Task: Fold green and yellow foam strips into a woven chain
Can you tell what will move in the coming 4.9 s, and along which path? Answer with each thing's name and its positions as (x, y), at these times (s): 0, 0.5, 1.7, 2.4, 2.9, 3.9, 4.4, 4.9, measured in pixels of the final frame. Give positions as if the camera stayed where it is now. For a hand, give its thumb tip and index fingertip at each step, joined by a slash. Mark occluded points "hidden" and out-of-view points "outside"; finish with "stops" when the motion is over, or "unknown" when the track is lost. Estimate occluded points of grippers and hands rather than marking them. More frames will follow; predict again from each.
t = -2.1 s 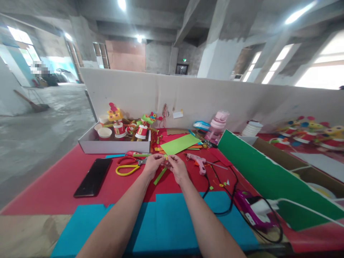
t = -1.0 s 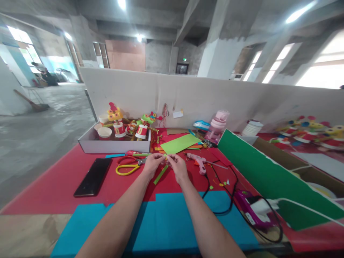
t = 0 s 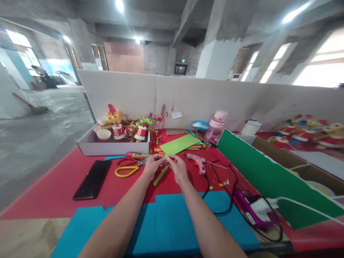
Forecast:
pink hot glue gun: (198, 161) (198, 161) (197, 159) (183, 160) (181, 160) (179, 161) (197, 157) (197, 161)
right hand: (166, 157)/(168, 157) (166, 158)/(168, 157) (198, 164)/(200, 164) (182, 164)/(182, 167) (180, 166)/(181, 161) (178, 167)/(178, 164) (194, 160)/(194, 165) (195, 159)/(199, 161)

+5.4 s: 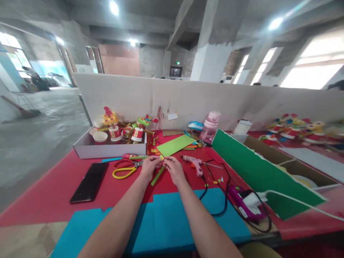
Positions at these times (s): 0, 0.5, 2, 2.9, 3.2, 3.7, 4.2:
green and yellow woven foam strips: (162, 158) (163, 158) (168, 159) (170, 158) (168, 158) (166, 158) (165, 159)
left hand: (163, 159)/(160, 159) (165, 159)/(162, 160) (166, 161)/(169, 160) (167, 162)/(170, 159) (166, 158)/(166, 162) stops
right hand: (164, 159)/(166, 158) (165, 159)/(167, 158) (169, 158)/(171, 158) (171, 157)/(173, 158) (169, 156)/(171, 157) (167, 158)/(169, 158) (166, 158)/(166, 158)

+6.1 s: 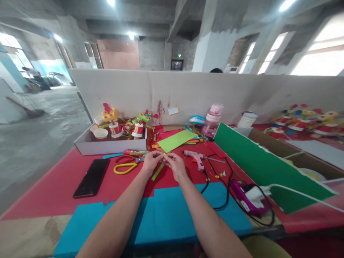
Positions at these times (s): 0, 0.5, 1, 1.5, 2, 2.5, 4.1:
left hand: (165, 155)/(164, 155) (165, 155)/(164, 155) (166, 155)/(164, 156) (164, 154)/(162, 155) (165, 155)/(164, 156) (165, 155)/(164, 157) (124, 168)/(131, 159)
right hand: (164, 156)/(166, 155) (165, 155)/(166, 155) (164, 156)/(166, 156) (203, 158)/(204, 160) (183, 153)/(182, 154) (198, 161)/(200, 159) (160, 155)/(160, 154)

